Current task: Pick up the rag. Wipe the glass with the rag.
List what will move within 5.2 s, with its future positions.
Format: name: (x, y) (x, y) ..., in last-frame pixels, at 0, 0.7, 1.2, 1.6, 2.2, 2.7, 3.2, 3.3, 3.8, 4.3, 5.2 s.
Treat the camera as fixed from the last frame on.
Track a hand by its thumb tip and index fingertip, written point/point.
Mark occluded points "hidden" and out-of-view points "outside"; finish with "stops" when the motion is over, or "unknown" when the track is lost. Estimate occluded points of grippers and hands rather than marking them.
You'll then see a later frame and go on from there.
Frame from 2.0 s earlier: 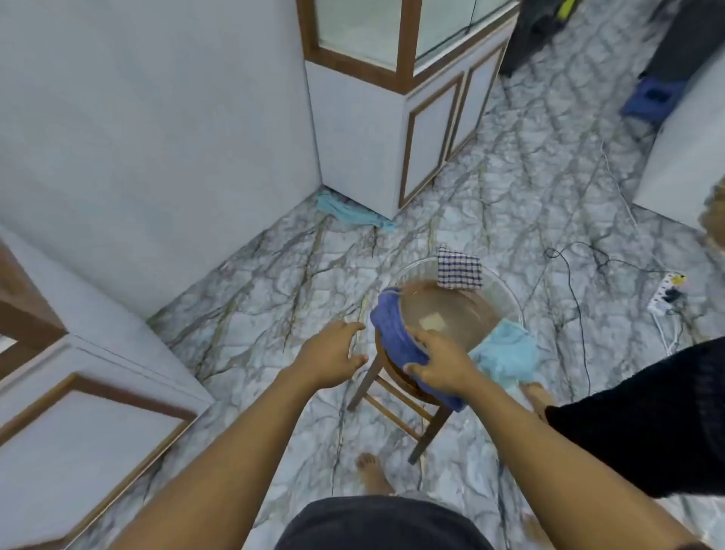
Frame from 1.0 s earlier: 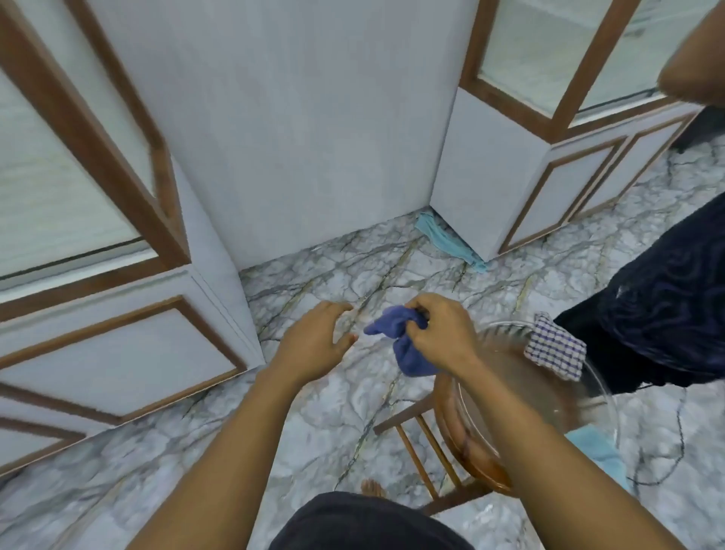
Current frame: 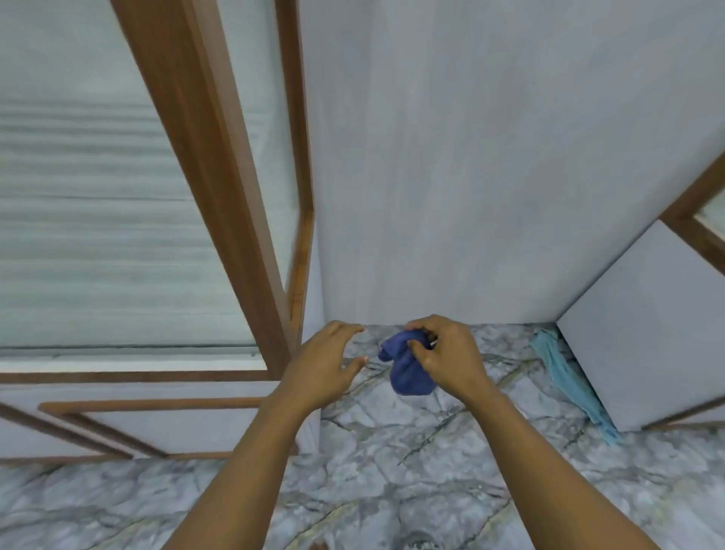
dark blue rag: (409, 363) (400, 226) (355, 192) (347, 202) (328, 206) (314, 138) outside outside outside outside outside
left hand: (365, 353)/(363, 324) (371, 232)/(352, 219) (337, 201)/(326, 200) (332, 203)/(325, 197) (316, 202)/(300, 186) (291, 139)/(289, 118) outside outside outside outside outside
right hand: (418, 343)/(411, 339) (399, 212)/(385, 211) (348, 181)/(339, 182) (334, 198)/(329, 187) (312, 191)/(291, 177) (295, 105)/(293, 102) outside outside outside outside outside

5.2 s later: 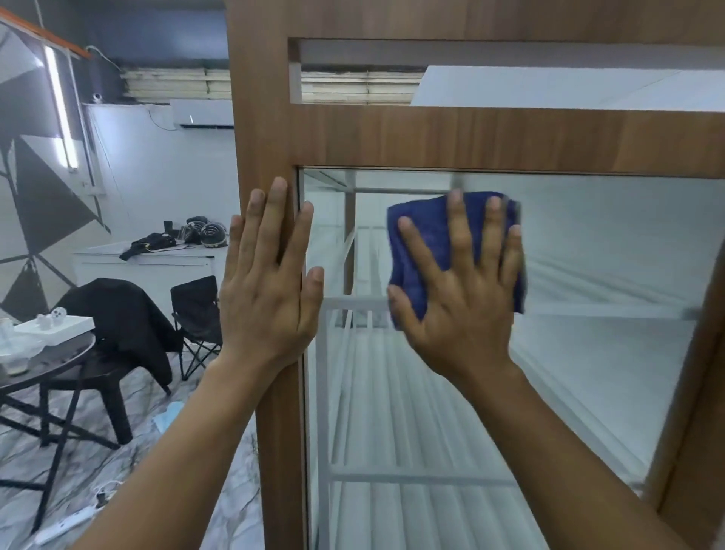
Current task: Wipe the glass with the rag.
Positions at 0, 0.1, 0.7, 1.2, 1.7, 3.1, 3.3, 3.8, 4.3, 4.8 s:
dark blue rag: (455, 256) (529, 267) (411, 267) (374, 275) (360, 353) (625, 269) (565, 248) (683, 257) (666, 351) (641, 423)
left hand: (315, 254)/(299, 194) (315, 255)/(299, 196) (313, 255)/(294, 195) (303, 287)/(282, 231) (297, 334)/(289, 282) (433, 296)/(433, 240) (437, 289)/(429, 236) (438, 286)/(428, 234) (403, 362)/(391, 316) (427, 406)/(415, 356)
right hand: (398, 275)/(419, 211) (460, 266)/(506, 209) (351, 307)/(342, 243) (328, 308)/(317, 254) (313, 379)/(305, 326) (560, 243)/(626, 195) (509, 267)/(512, 205) (610, 254)/(651, 198) (620, 340)/(656, 295) (600, 406)/(640, 371)

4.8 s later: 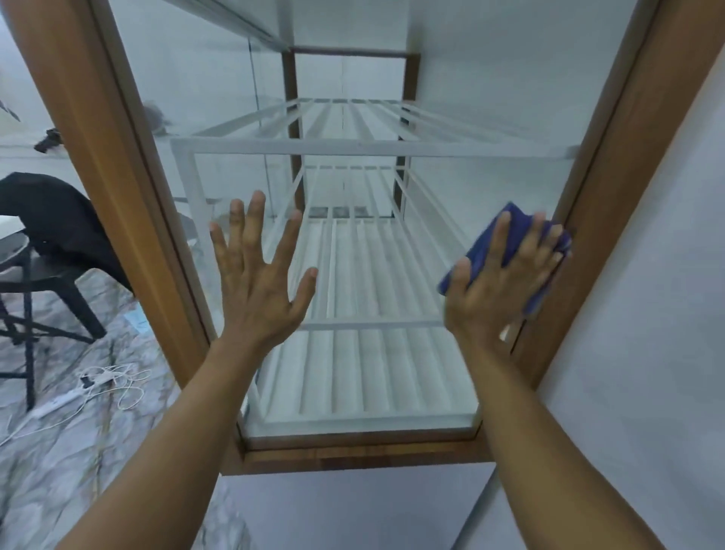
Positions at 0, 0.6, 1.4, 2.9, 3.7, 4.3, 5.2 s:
dark blue rag: (506, 261) (405, 277) (370, 371) (453, 429) (298, 428) (364, 380) (329, 313)
left hand: (311, 257)/(290, 205) (317, 284)/(296, 238) (323, 380)/(309, 342) (333, 425)/(320, 397) (238, 428)/(230, 404) (227, 417)/(214, 391) (220, 394)/(198, 366)
right hand: (475, 249)/(516, 213) (356, 277)/(373, 231) (334, 378)/(334, 351) (415, 428)/(439, 398) (270, 433)/(266, 411) (328, 377)/(348, 347) (281, 315)/(310, 279)

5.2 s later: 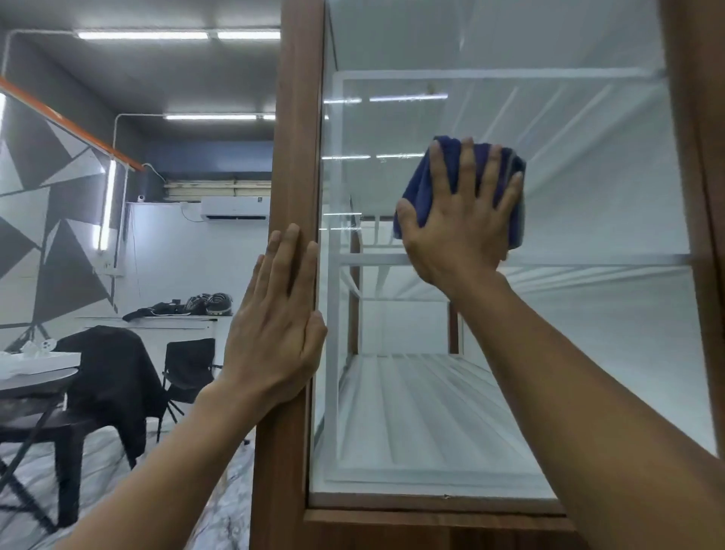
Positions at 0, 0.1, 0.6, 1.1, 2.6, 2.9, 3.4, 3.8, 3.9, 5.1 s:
dark blue rag: (461, 195) (383, 227) (441, 196) (426, 114) (420, 131) outside outside outside outside (325, 108)
left hand: (314, 311)/(309, 237) (315, 301)/(309, 226) (322, 303)/(319, 231) (325, 305)/(320, 236) (339, 163)/(335, 115) (315, 11)/outside (282, 28)/outside (289, 40)/(300, 16) (292, 44)/(305, 19) (340, 151)/(345, 132)
right hand: (407, 199)/(445, 143) (331, 262)/(337, 193) (389, 222)/(399, 160) (370, 129)/(392, 70) (369, 160)/(381, 104) (336, 19)/outside outside (285, 11)/outside (284, 13)/outside (328, 140)/(336, 114)

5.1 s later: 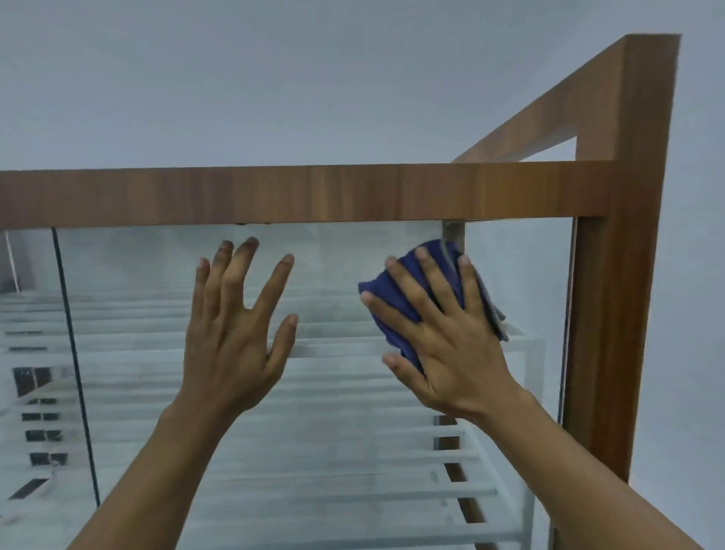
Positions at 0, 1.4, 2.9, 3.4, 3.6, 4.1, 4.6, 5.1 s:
dark blue rag: (431, 302) (490, 429) (418, 526) (406, 446) (517, 361) (510, 302) (288, 291) (287, 374)
left hand: (292, 307)/(281, 253) (296, 444)/(286, 392) (318, 509)/(306, 459) (312, 476)/(298, 415) (289, 401)/(270, 336) (193, 354)/(176, 285) (106, 379)/(83, 307) (108, 420)/(85, 358)
right hand: (386, 337)/(376, 276) (447, 417)/(471, 376) (381, 514)/(395, 471) (366, 456)/(373, 406) (484, 353)/(524, 313) (480, 279)/(528, 243) (250, 291)/(276, 236) (250, 354)/(296, 317)

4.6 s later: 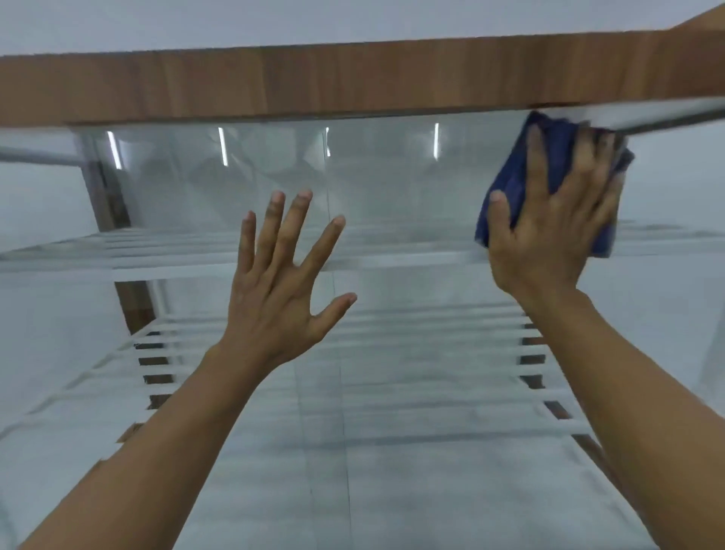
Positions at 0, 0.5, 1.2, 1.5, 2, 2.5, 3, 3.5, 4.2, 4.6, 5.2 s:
dark blue rag: (554, 187) (540, 273) (423, 408) (436, 427) (688, 416) (669, 452) (600, 522) (658, 543) (436, 510) (385, 481) outside
left hand: (355, 283)/(334, 210) (352, 323)/(336, 262) (354, 436)/(339, 386) (351, 448)/(335, 397) (452, 455)/(456, 405) (515, 487)/(509, 443) (525, 541)/(509, 503) outside/(494, 509) (394, 539)/(390, 486) (360, 543)/(335, 484) outside/(340, 535)
right hand: (499, 191)/(541, 129) (497, 256)/(545, 218) (389, 426)/(387, 386) (391, 430)/(408, 389) (665, 410)/(708, 385) (636, 443)/(667, 416) (553, 526)/(568, 495) (608, 536)/(637, 503) (399, 527)/(405, 490) (350, 499)/(350, 460) outside/(424, 531)

